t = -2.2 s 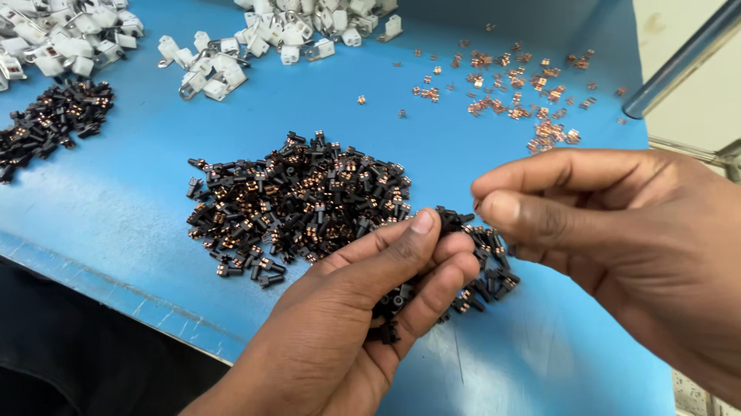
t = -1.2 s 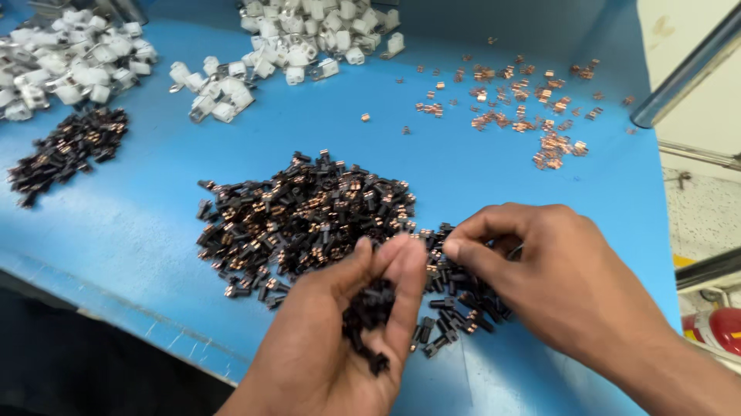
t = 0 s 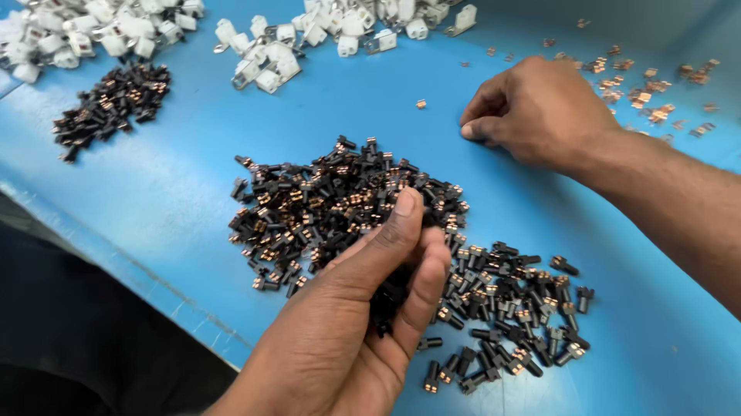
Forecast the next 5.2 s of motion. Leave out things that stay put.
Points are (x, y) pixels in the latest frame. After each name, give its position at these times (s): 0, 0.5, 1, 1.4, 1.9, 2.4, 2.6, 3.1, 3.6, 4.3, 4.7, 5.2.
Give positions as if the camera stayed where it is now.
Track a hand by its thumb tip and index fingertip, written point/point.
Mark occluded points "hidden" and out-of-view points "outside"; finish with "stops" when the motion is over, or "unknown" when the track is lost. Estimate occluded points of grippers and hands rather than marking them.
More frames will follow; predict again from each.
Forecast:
handful of black plastic plungers: (389, 298) (432, 342) (429, 355) (422, 341) (378, 335) (412, 337) (409, 356) (394, 313) (402, 329) (402, 300) (421, 337) (410, 363)
black plastic plunger: (427, 220) (507, 243) (516, 261) (503, 267) (445, 255) hidden hidden hidden hidden hidden hidden hidden
black plastic plunger: hidden hidden hidden hidden hidden (466, 301) (471, 297) (445, 237) (467, 250) (459, 207) (503, 224) (512, 259)
small copper clip: hidden (585, 222) (532, 256) hidden hidden hidden hidden hidden hidden hidden hidden hidden
small copper clip: (420, 104) (420, 104) (420, 104) (420, 104) (420, 104) (420, 104) (420, 104) (420, 104) (420, 104) (474, 160) (529, 219) (529, 257)
left hand: (397, 212)/(424, 217) (468, 246)/(501, 249) (477, 266)/(508, 266) (461, 266)/(486, 263) (389, 267)/(430, 271) (434, 275)/(479, 275) (441, 274)/(474, 284) (415, 236)/(442, 243) (437, 251)/(458, 257) (425, 219)/(452, 220) (460, 237)/(504, 242) (468, 268)/(510, 269)
right hand: (470, 134)/(469, 120) (630, 200)/(560, 209) (565, 237)/(533, 239) (524, 295)/(494, 260) (468, 248)/(472, 231) (490, 313)/(473, 287) (495, 300)/(481, 276) (435, 104)/(434, 93) (522, 199)/(525, 197) (486, 141)/(480, 132) (577, 232)/(531, 203) (572, 269)/(557, 230)

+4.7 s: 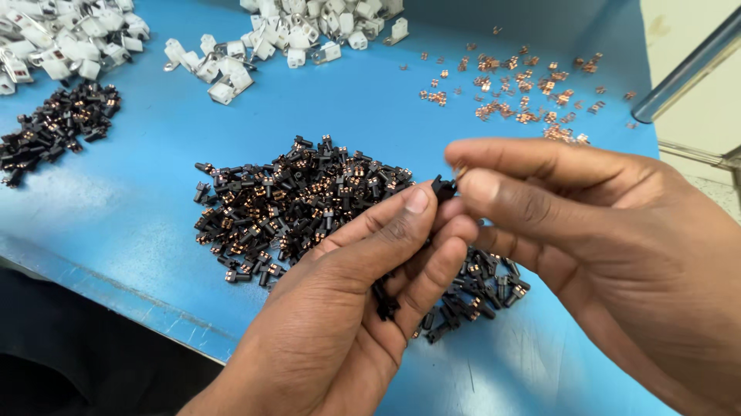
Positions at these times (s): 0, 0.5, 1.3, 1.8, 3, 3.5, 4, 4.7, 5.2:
handful of black plastic plungers: (387, 296) (380, 321) (361, 285) (389, 310) (372, 307) (377, 305) (387, 299) (399, 311) (407, 320)
black plastic plunger: (443, 187) (455, 216) (433, 214) hidden hidden hidden hidden hidden hidden
black plastic plunger: hidden hidden hidden (449, 239) (427, 229) hidden hidden hidden (486, 233)
small copper clip: (460, 173) (466, 208) hidden hidden hidden hidden hidden hidden hidden
small copper clip: hidden hidden hidden hidden (510, 174) (510, 174) (510, 174) (553, 220) (533, 224)
left hand: (409, 202)/(448, 204) (420, 228)/(456, 227) (372, 227)/(408, 227) (418, 235)/(450, 233) (398, 222)/(416, 225) (403, 220)/(425, 223) (417, 216)/(438, 222) (435, 226)/(456, 232) (454, 237)/(476, 236)
right hand: (500, 183)/(466, 169) (504, 219)/(491, 192) (440, 205)/(440, 191) (476, 253)/(469, 237) (560, 206)/(568, 183) (544, 212)/(553, 195) (541, 221)/(562, 201) (554, 236)/(571, 225) (539, 236)/(534, 208)

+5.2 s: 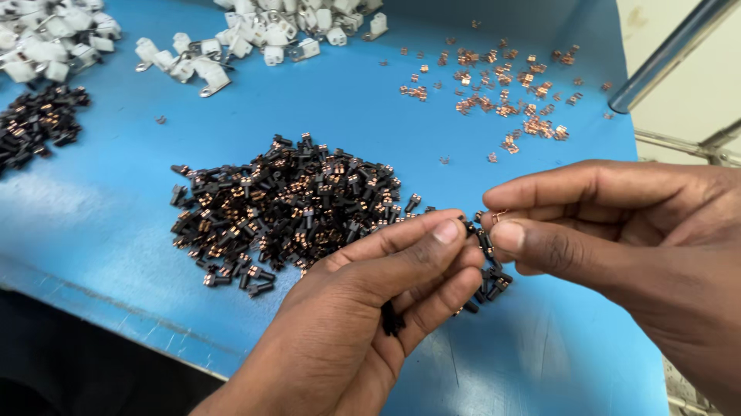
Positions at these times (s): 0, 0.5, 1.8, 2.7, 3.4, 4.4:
handful of black plastic plungers: (391, 318) (383, 324) (368, 266) (368, 314) (379, 306) (372, 299)
black plastic plunger: hidden hidden hidden hidden (446, 203) (438, 229)
small copper clip: (498, 215) (453, 241) hidden hidden hidden hidden
small copper clip: (443, 161) (443, 161) (443, 161) hidden (453, 196) hidden
left hand: (435, 232)/(458, 230) (435, 243)/(462, 244) (365, 213)/(407, 208) (398, 232)/(413, 235) (420, 221)/(443, 213) (397, 225)/(428, 239)
right hand: (520, 228)/(515, 201) (496, 240)/(480, 218) (443, 192)/(444, 184) (446, 159)/(469, 155) (484, 181)/(464, 204) (468, 209)/(469, 212)

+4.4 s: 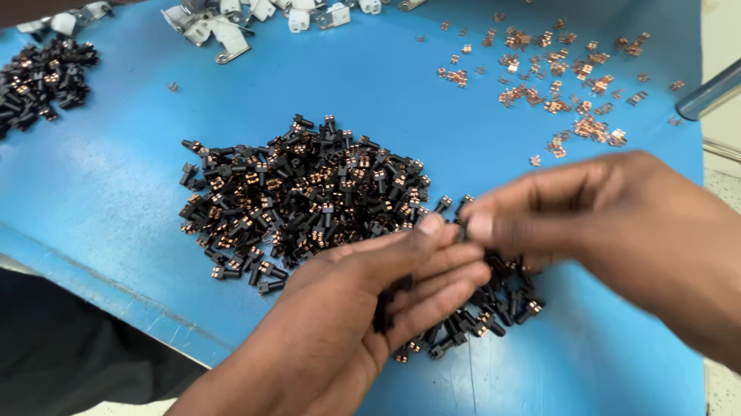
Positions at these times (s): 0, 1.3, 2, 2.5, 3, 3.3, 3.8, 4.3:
handful of black plastic plungers: (387, 303) (404, 303) (406, 310) (410, 317) (405, 303) (408, 322) (417, 280) (404, 327)
black plastic plunger: hidden (481, 225) (494, 222) (487, 222) (477, 211) (467, 246) hidden hidden
left hand: (422, 228)/(452, 243) (447, 223)/(469, 232) (457, 227)/(490, 242) (454, 225)/(484, 234) (450, 217)/(478, 227) (443, 227)/(477, 239) (420, 197)/(456, 211) (434, 215)/(464, 220)
right hand: (499, 214)/(499, 215) (535, 211)/(547, 208) (532, 234)/(516, 204) (522, 222)/(505, 202) (509, 214)/(496, 198) (495, 219)/(478, 207) (470, 243)/(459, 215) (527, 199)/(517, 191)

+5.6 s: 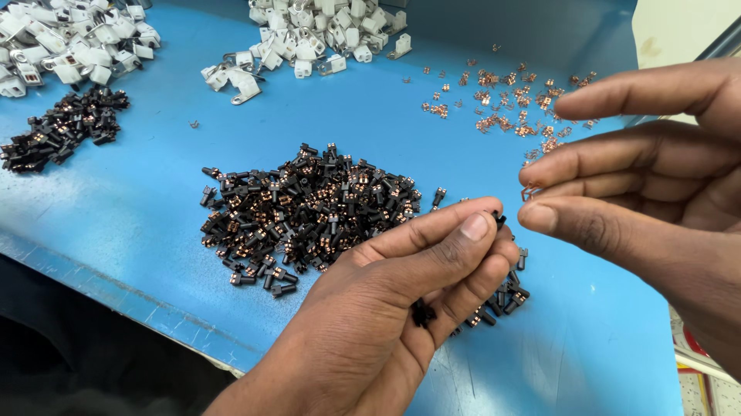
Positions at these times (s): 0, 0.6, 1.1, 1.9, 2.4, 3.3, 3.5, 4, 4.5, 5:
handful of black plastic plungers: (421, 312) (410, 314) (405, 305) (427, 308) (426, 304) hidden hidden hidden hidden hidden
black plastic plunger: hidden hidden hidden hidden (440, 285) (490, 244) (503, 236) (514, 233) (482, 267) (499, 221)
small copper clip: hidden hidden hidden hidden (524, 190) (542, 224) (527, 225) (522, 233) hidden hidden
left hand: (467, 226)/(496, 219) (464, 230)/(484, 230) (457, 219)/(480, 221) (426, 247)/(435, 250) (428, 238)/(468, 268) (460, 234)/(484, 243) (469, 227)/(496, 240) (478, 223)/(501, 241) (449, 245)/(464, 270) (430, 278)/(436, 263)
right hand: (556, 203)/(587, 104) (513, 232)/(510, 177) (548, 209)/(527, 174) (525, 179)/(532, 186) (550, 207)/(555, 188) (577, 220)/(559, 219) (566, 220)/(544, 222) (556, 217)/(520, 233) (509, 251)/(499, 237) (515, 178)/(540, 181)

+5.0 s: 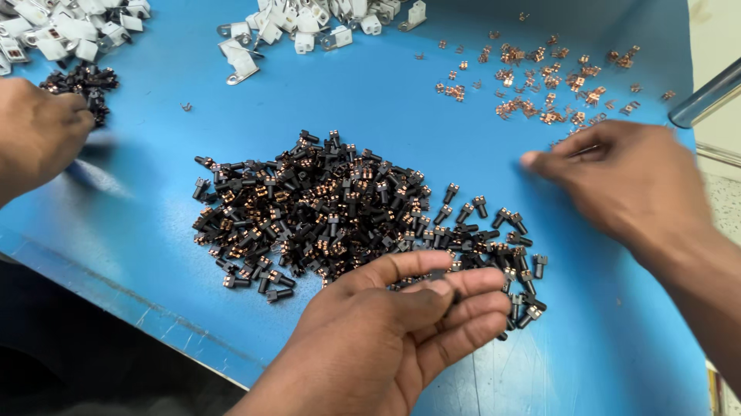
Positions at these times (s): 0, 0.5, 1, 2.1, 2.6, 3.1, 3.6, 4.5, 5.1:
black plastic plunger: (446, 289) hidden hidden hidden hidden hidden hidden (488, 237) (491, 240)
small copper clip: (525, 161) (519, 162) (520, 169) (520, 169) (520, 169) (520, 169) hidden hidden (502, 237)
left hand: (438, 281)/(445, 263) (444, 265)/(472, 262) (447, 262)/(467, 263) (448, 256)/(464, 255) (441, 258)/(456, 258) (444, 259)/(458, 257) (444, 239)/(467, 242) (466, 241)/(482, 247) (463, 239)/(492, 243)
right hand: (536, 168)/(563, 171) (522, 178)/(541, 165) (545, 191)/(562, 166) (554, 190)/(572, 174) (549, 188)/(563, 165) (546, 182)/(556, 152) (518, 170)/(536, 163) (540, 187)/(541, 182) (520, 239)/(519, 203)

